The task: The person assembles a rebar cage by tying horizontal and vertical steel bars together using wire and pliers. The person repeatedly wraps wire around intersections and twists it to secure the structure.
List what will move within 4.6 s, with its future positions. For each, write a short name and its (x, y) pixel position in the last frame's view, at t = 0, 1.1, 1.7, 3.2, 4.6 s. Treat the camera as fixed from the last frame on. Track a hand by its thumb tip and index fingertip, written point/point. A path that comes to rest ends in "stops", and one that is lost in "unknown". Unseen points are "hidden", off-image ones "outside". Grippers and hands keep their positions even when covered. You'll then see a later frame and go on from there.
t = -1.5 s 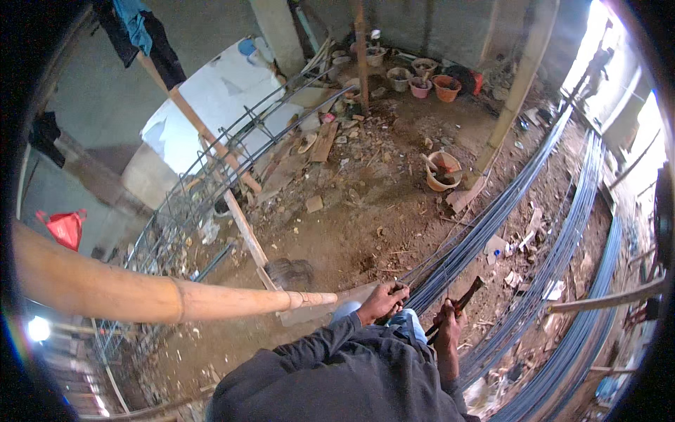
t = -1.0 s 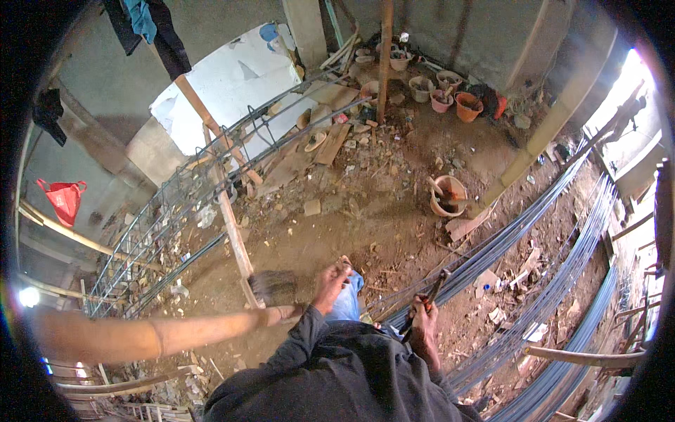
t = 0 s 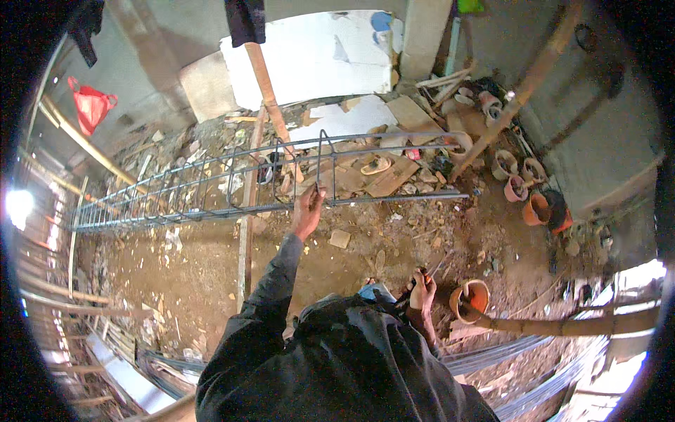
rusty steel pliers: (418, 285) (379, 237) (389, 249) (387, 256) (370, 241)
thin tie wire: (437, 266) (397, 222) (412, 236) hidden hidden
rectangular steel stirrup: (325, 169) (331, 168) (331, 168) (335, 169) (341, 169)
left hand: (322, 195)/(320, 187) (324, 207)/(327, 199) (321, 216)/(323, 207) (328, 214)/(328, 197) (350, 208)/(337, 202)
right hand: (416, 273)/(423, 274) (384, 228)/(379, 228) (391, 236)/(390, 241) (377, 253)/(385, 251) (358, 243)/(366, 238)

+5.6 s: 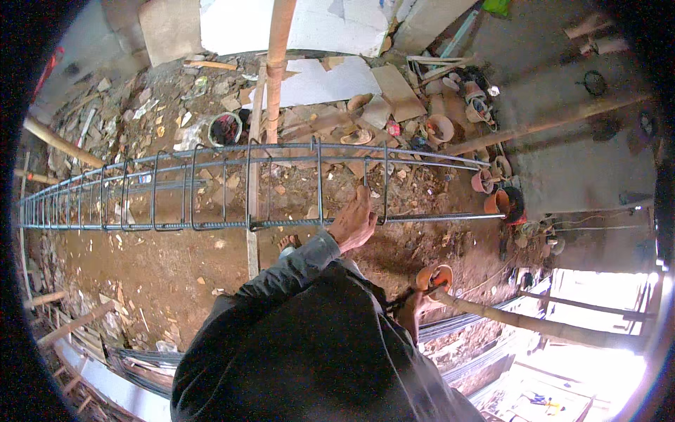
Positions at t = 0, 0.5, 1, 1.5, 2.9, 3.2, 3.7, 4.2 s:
rusty steel pliers: (418, 296) (413, 230) (418, 232) (417, 230) (414, 231) stops
left hand: (373, 216)/(363, 188) (372, 220)/(366, 194) (267, 163)/(273, 167) (261, 161)/(256, 163) (320, 180)/(312, 185) (326, 180)/(324, 187) (317, 169)/(322, 182) (375, 156)/(359, 140)
right hand: (419, 283)/(413, 280) (410, 229)/(408, 222) (407, 231)/(421, 215) (424, 219)/(416, 217) stops

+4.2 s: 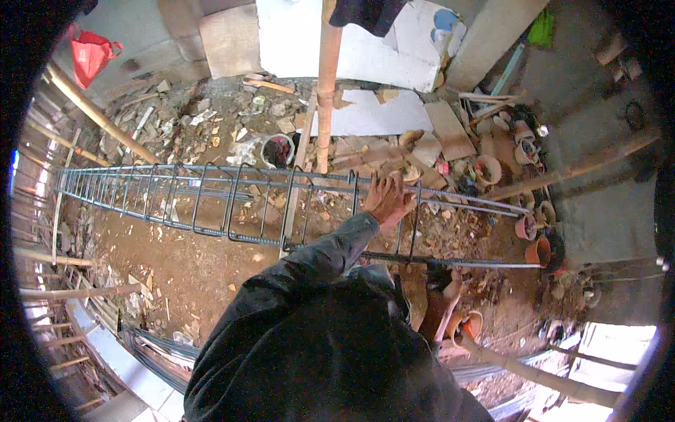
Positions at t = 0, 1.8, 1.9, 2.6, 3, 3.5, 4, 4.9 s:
rusty steel pliers: (439, 275) (438, 315) (438, 317) (432, 307) (433, 306) (431, 316) (409, 292) (410, 295)
thin tie wire: hidden hidden hidden (438, 287) (431, 290) (414, 282) (395, 274) (404, 272)
left hand: (412, 195)/(399, 177) (396, 268)/(389, 258) (396, 267)/(389, 257) (396, 261)/(383, 249) (397, 262)/(384, 251) (398, 264)/(388, 254) (402, 262)/(380, 248) (405, 261)/(396, 257)
right hand: (455, 266)/(449, 260) (442, 300)/(437, 298) (443, 306)/(438, 303) (429, 298)/(426, 297) (426, 299)/(423, 302) (417, 318)/(417, 319) (396, 297)/(396, 295) (412, 286)/(402, 287)

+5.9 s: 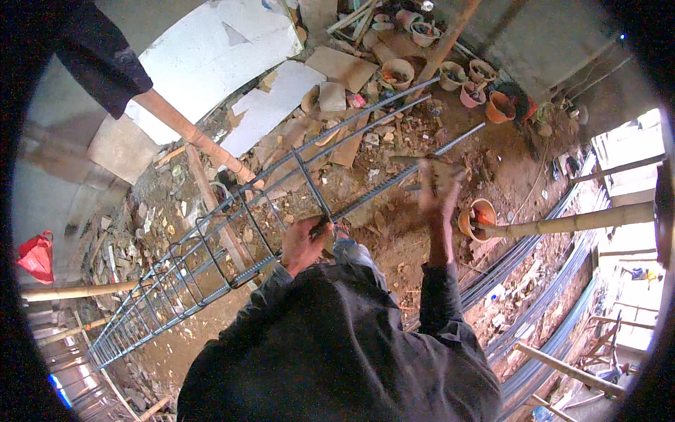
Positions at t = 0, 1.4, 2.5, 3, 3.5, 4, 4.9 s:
rusty steel pliers: (435, 169) (383, 184) stops
right hand: (432, 172)/(430, 168) (335, 218)/(339, 215) (344, 234)/(338, 223) (341, 216)/(332, 211) (337, 216)/(332, 205) (350, 218)/(348, 211) (349, 221)/(344, 219)

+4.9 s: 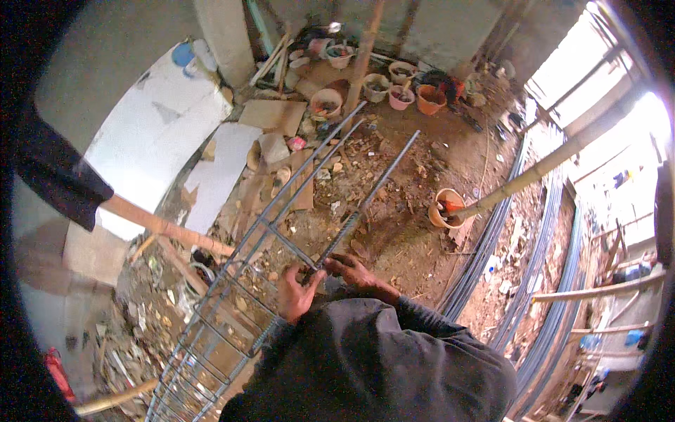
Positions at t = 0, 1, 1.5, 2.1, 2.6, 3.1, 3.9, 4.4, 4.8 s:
right hand: (330, 262)/(325, 261) (331, 261)/(336, 255) (333, 261)/(337, 259) (330, 258)/(327, 262) (311, 258)/(310, 259) (334, 252)/(334, 242) (318, 263)/(317, 252) (336, 270)/(336, 261) (334, 267)/(336, 263)

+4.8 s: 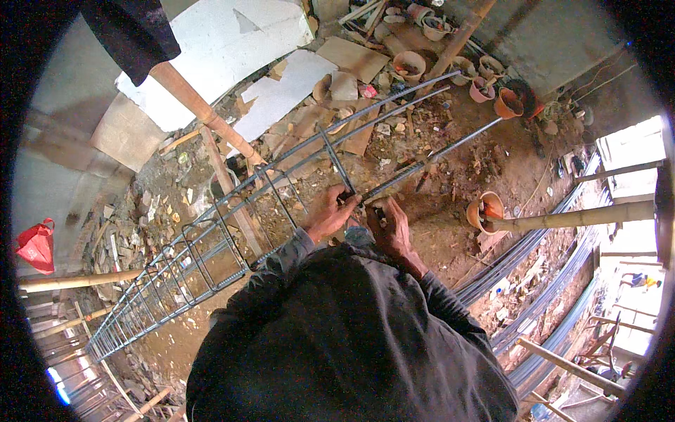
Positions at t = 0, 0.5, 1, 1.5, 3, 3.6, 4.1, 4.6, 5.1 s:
rusty steel pliers: (416, 169) (416, 169) (416, 169) (416, 169) (512, 169) (388, 237) (382, 230) (384, 233) (386, 224)
left hand: (360, 200)/(348, 192) (360, 195)/(352, 204) stops
right hand: (374, 211)/(377, 208) (371, 217)/(373, 206) (361, 219)/(369, 210) (363, 211)/(368, 210) (499, 168)/(513, 165) (393, 270)/(392, 250) (391, 261)/(387, 248) (396, 258)/(389, 254) (407, 256)/(405, 228)

